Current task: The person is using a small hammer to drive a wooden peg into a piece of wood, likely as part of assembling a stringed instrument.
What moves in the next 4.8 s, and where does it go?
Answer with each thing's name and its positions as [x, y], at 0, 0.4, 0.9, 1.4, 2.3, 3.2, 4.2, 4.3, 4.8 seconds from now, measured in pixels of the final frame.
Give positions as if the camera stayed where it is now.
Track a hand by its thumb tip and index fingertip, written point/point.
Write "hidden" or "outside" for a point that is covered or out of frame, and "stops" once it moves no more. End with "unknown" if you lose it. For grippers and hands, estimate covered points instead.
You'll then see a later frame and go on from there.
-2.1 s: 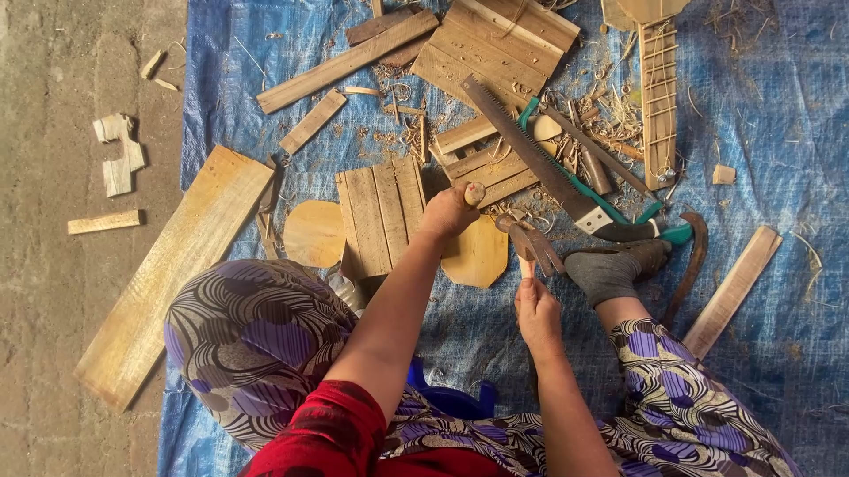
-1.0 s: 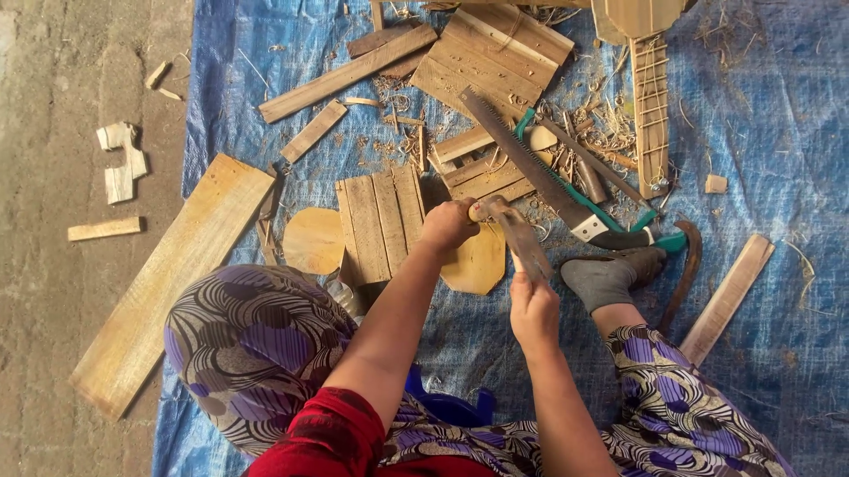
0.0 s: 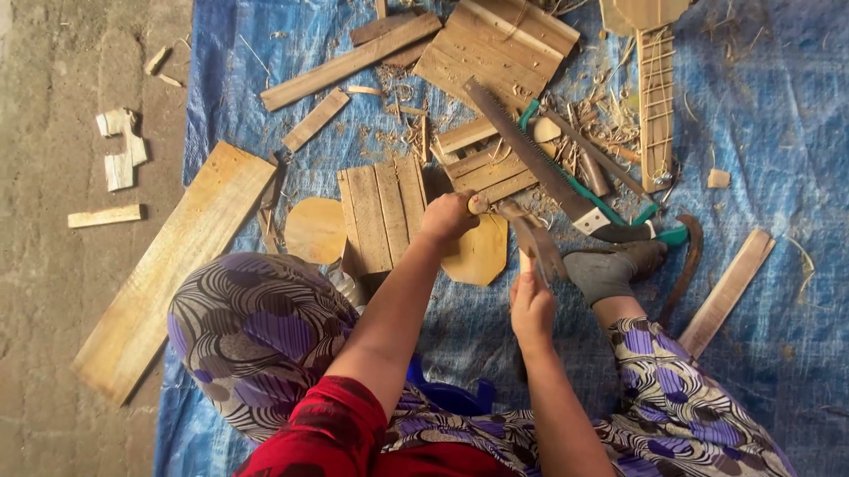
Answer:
claw hammer with wooden handle: [529, 248] [518, 264] [509, 271] [507, 271] [505, 269] [517, 235] [534, 270] [537, 271] [523, 266]
right hand: [529, 271]/[513, 295] [523, 280]/[518, 302] [519, 283]/[514, 306] [517, 283]/[511, 306] [516, 284]/[509, 305] [513, 255]/[509, 269] [539, 288]/[530, 306] [541, 287]/[529, 307] [526, 284]/[516, 310]

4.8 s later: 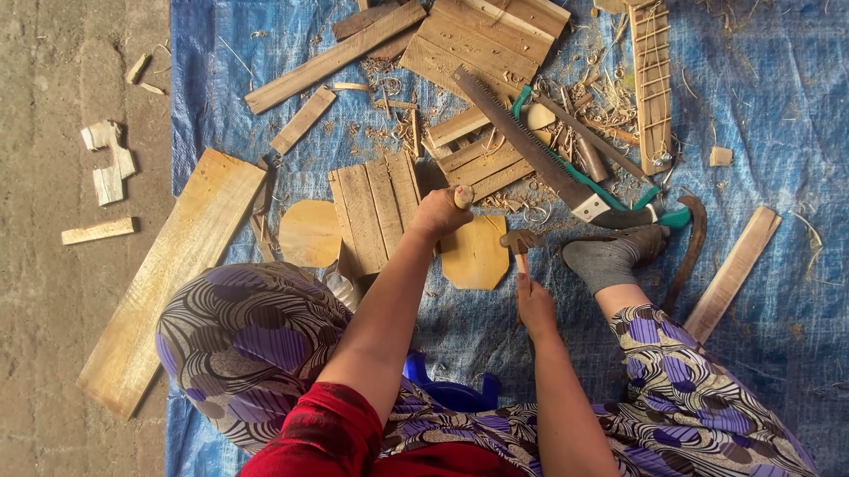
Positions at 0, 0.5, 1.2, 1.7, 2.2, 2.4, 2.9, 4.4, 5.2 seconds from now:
claw hammer with wooden handle: [520, 254] [533, 237] [532, 261] [546, 265] [542, 262] [518, 243] [513, 245] [497, 275] [517, 242]
chisel with round wooden handle: [462, 199] [474, 213] [473, 210] [472, 210] [471, 211] [469, 213] [469, 210] [461, 199] [473, 207]
right hand: [524, 273]/[516, 299] [532, 260]/[517, 286] [524, 274]/[519, 230] [532, 271]/[519, 300] [526, 278]/[515, 301] [519, 267]/[508, 296] [511, 270]/[502, 284] [505, 287]/[509, 305] [512, 263]/[515, 277]

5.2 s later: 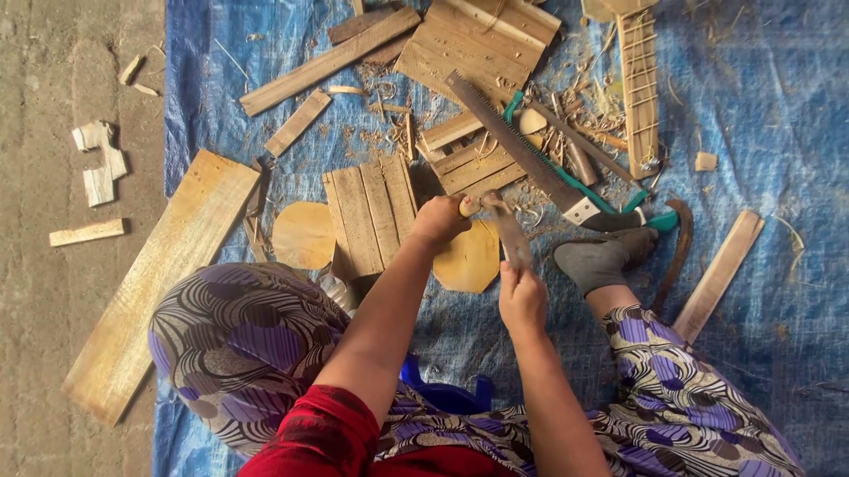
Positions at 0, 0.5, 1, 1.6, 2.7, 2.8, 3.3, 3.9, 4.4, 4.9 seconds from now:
claw hammer with wooden handle: [511, 241] [500, 238] [510, 246] [633, 336] [580, 297] [581, 296] [573, 295] [576, 281] [494, 254] [514, 264]
chisel with round wooden handle: [467, 208] [465, 207] [466, 211] [495, 264] [444, 206] [445, 206] [448, 205] [454, 207] [459, 215] [458, 218]
left hand: [468, 222]/[464, 205] [464, 223]/[461, 207] [462, 226]/[462, 208] [488, 264]/[501, 251] [455, 220]/[452, 208] [456, 219]/[452, 207] [459, 222]/[452, 209] [465, 224]/[455, 212] [472, 229]/[459, 220] [464, 231]/[455, 213]
right hand: [506, 261]/[509, 276] [503, 256]/[504, 279] [510, 272]/[506, 291] [608, 346]/[585, 343] [576, 317]/[549, 327] [573, 318]/[548, 327] [572, 320]/[544, 330] [572, 313]/[535, 314] [491, 268]/[487, 287] [510, 282]/[487, 234]

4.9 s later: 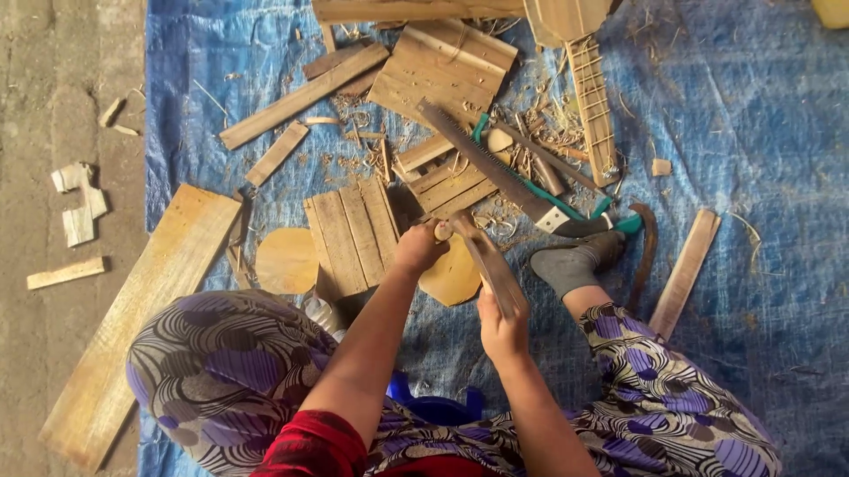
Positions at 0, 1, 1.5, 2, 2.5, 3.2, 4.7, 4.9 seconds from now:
claw hammer with wooden handle: [491, 269] [479, 266] [471, 277] [491, 283] [503, 282] [504, 268] [497, 271] [490, 265]
chisel with round wooden handle: [442, 232] [435, 234] [439, 231] [452, 250] [460, 286] [450, 230] stops
left hand: [448, 244]/[438, 227] [438, 246]/[433, 228] [442, 238]/[439, 223] [456, 261]/[451, 238] [455, 276]/[457, 271] [454, 245]/[446, 228] stops
right hand: [487, 285]/[465, 243] [477, 290]/[470, 310] [463, 295]/[470, 293] [499, 294]/[496, 315] [509, 294]/[502, 321] [510, 286]/[497, 315] [484, 282]/[475, 234] [487, 290]/[481, 312]

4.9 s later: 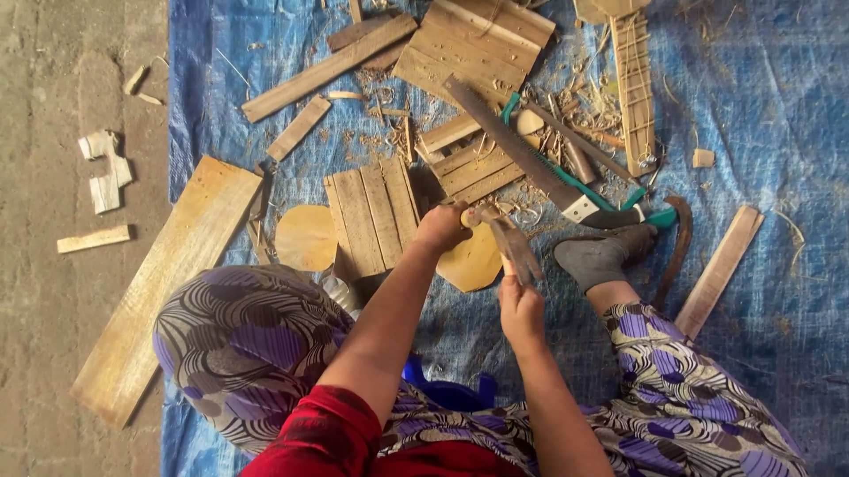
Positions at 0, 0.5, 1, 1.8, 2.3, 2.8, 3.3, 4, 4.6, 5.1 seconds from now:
claw hammer with wooden handle: [511, 252] [500, 252] [508, 258] [501, 271] [501, 269] [501, 268] [502, 268] [553, 288] [543, 299] [541, 306]
chisel with round wooden handle: [468, 219] [467, 220] [455, 213] [402, 214] [464, 199] [455, 204] [455, 211] [464, 213] [462, 215] [467, 220]
left hand: [467, 231]/[463, 214] [464, 232]/[462, 214] [459, 228]/[453, 206] [413, 223]/[406, 202] [464, 218]/[461, 197] [462, 222]/[451, 203] [459, 226]/[452, 207] [467, 230]/[467, 208] [463, 229]/[463, 209] [465, 234]/[464, 215]
right hand: [507, 278]/[499, 299] [500, 272]/[492, 292] [511, 273]/[507, 295] [507, 282]/[506, 300] [509, 279]/[508, 298] [507, 279]/[507, 297] [509, 279]/[508, 298] [535, 291]/[520, 316] [523, 314]/[515, 298] [523, 335]/[510, 316]

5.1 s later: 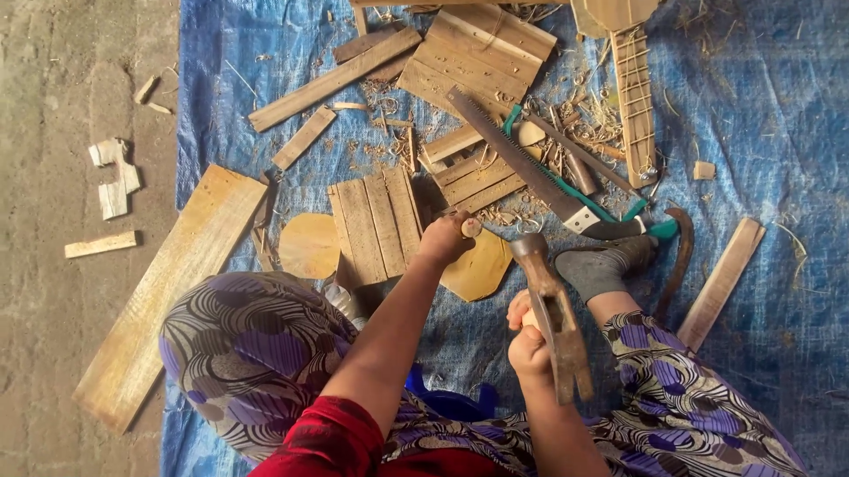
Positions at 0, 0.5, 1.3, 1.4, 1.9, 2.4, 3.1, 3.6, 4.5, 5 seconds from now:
claw hammer with wooden handle: [544, 313] [545, 258] [540, 260] [531, 262] [515, 277] [512, 277] [511, 276] [511, 277] [513, 274] [515, 251]
chisel with round wooden handle: [471, 228] [468, 223] [479, 280] [478, 282] [457, 237] [418, 232] [441, 224] [479, 251] [419, 216] [433, 226]
flat octagonal yellow wood piece: [476, 265] [476, 265] [490, 253] [486, 253] [477, 260] stops
left hand: [469, 242]/[468, 223] [469, 238]/[469, 219] [480, 271]/[482, 271] [480, 272]/[481, 273] [464, 243]/[460, 227] [428, 231]/[424, 231] [459, 233]/[447, 225] [478, 252]/[482, 237] [437, 218]/[431, 207] [453, 230]/[449, 215]
right hand: [527, 342]/[513, 323] [541, 280]/[523, 310] [541, 280]/[528, 305] [531, 280]/[524, 304] [520, 291]/[519, 311] [515, 290]/[517, 312] [515, 291]/[514, 310] [517, 290]/[516, 307] [517, 289]/[519, 309] [513, 262]/[505, 286]

